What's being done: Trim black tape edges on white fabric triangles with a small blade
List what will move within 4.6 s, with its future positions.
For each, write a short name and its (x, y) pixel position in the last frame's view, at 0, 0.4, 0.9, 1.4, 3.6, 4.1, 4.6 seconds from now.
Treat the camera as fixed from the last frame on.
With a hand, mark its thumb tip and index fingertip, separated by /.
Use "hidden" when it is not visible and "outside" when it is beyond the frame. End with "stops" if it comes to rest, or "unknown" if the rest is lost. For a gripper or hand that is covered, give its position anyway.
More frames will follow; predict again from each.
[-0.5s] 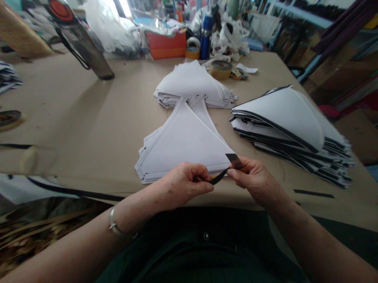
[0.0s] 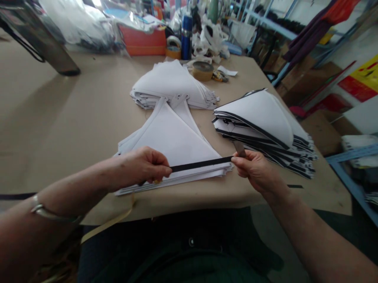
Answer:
small blade with yellow handle: (240, 149) (230, 154) (226, 158) (240, 146) hidden (128, 174) (123, 190)
long black adhesive tape strip: (200, 164) (194, 168) (192, 169) (191, 170) (62, 203) (81, 200) (106, 194)
left hand: (174, 173)/(165, 180) (166, 176)/(156, 183) stops
right hand: (230, 160)/(231, 162) (227, 161)/(226, 164) (226, 164)/(227, 169) (232, 156)/(234, 157) (149, 191)/(139, 192) (133, 182)/(136, 184) (126, 194)/(132, 196)

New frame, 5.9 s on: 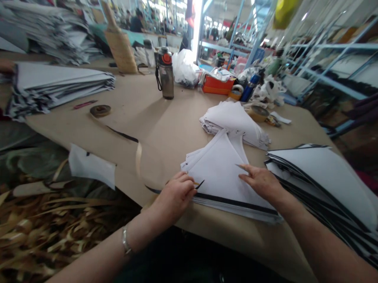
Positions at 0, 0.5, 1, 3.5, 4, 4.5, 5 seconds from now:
small blade with yellow handle: (242, 167) (240, 178) (273, 183) (231, 135) (232, 135) (212, 151) (182, 175)
long black adhesive tape strip: (199, 186) (212, 198) (223, 192) (170, 202) (171, 204) (166, 207) (166, 197)
left hand: (196, 190)/(194, 198) (206, 201)/(202, 212) (188, 191)/(185, 201) unknown
right hand: (240, 176)/(239, 169) (231, 188)/(225, 184) (264, 190)/(265, 196) (230, 142)/(232, 143) (230, 141)/(232, 143) unknown

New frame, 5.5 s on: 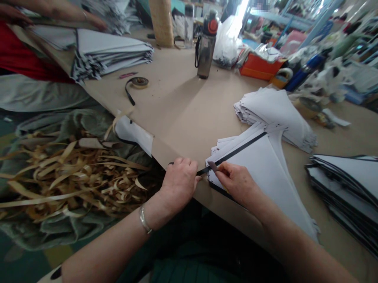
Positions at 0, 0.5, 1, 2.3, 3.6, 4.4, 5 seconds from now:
small blade with yellow handle: (214, 167) (211, 170) (273, 153) outside (325, 220) (320, 220) (284, 199)
long black adhesive tape strip: (203, 171) (205, 170) (214, 167) (251, 174) (277, 205) (275, 205) (241, 190)
left hand: (198, 177)/(194, 174) (199, 175)/(196, 179) (219, 170)/(211, 174) (257, 181)/(243, 182) (256, 194)/(243, 195) (253, 193)/(241, 195) (209, 174)/(204, 176)
right hand: (216, 172)/(218, 178) (213, 173)/(214, 176) (272, 159)/(267, 161) outside (317, 226)/(313, 230) (312, 224)/(318, 231) (286, 212)/(282, 207)

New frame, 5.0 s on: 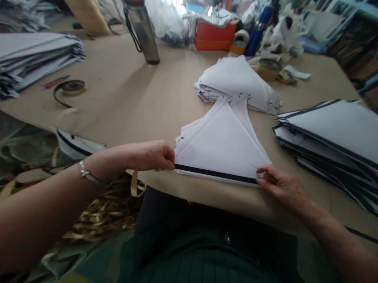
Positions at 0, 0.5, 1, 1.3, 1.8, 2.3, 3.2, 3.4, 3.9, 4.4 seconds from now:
small blade with yellow handle: (256, 168) (259, 168) (260, 168) (258, 172) (229, 162) (195, 150) (181, 167) (177, 168) (229, 167) (300, 172)
long black adhesive tape strip: (213, 174) (178, 169) (171, 167) (170, 167) (133, 161) (158, 166) (172, 168) (172, 168) (187, 183) (195, 186)
right hand: (259, 180)/(256, 176) (258, 180)/(257, 174) (259, 180)/(257, 174) (256, 180)/(255, 174) (196, 179)/(184, 174) (197, 157)/(198, 165) (184, 173)/(186, 174) (184, 173)/(184, 174) (225, 165)/(226, 166) (301, 180)/(301, 180)

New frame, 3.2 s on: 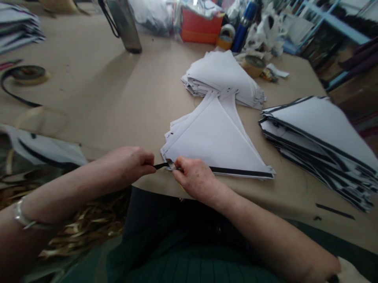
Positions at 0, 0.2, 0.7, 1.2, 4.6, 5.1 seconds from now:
small blade with yellow handle: (171, 164) (167, 165) (220, 161) (283, 160) hidden hidden
long black adhesive tape strip: (161, 166) (161, 166) (178, 180) (188, 181) hidden hidden
left hand: (152, 168)/(145, 174) (159, 172)/(153, 178) (177, 178)/(173, 185) (180, 186)/(172, 197) unknown
right hand: (175, 170)/(176, 171) (175, 170)/(175, 171) (216, 159)/(217, 160) (284, 167)/(284, 168) unknown

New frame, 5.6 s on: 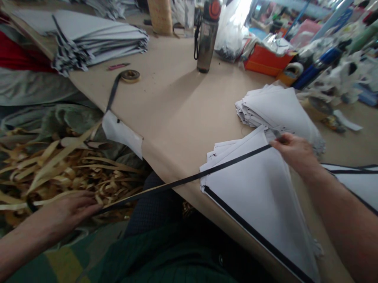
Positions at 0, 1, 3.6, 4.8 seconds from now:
small blade with yellow handle: (278, 136) (211, 170) outside (330, 237)
long black adhesive tape strip: (186, 180) (199, 175) hidden (274, 220)
left hand: (99, 201)/(99, 207) (196, 181)/(188, 178) unknown
right hand: (269, 143)/(272, 145) (213, 178)/(215, 183) outside/(362, 211) (321, 244)/(311, 237)

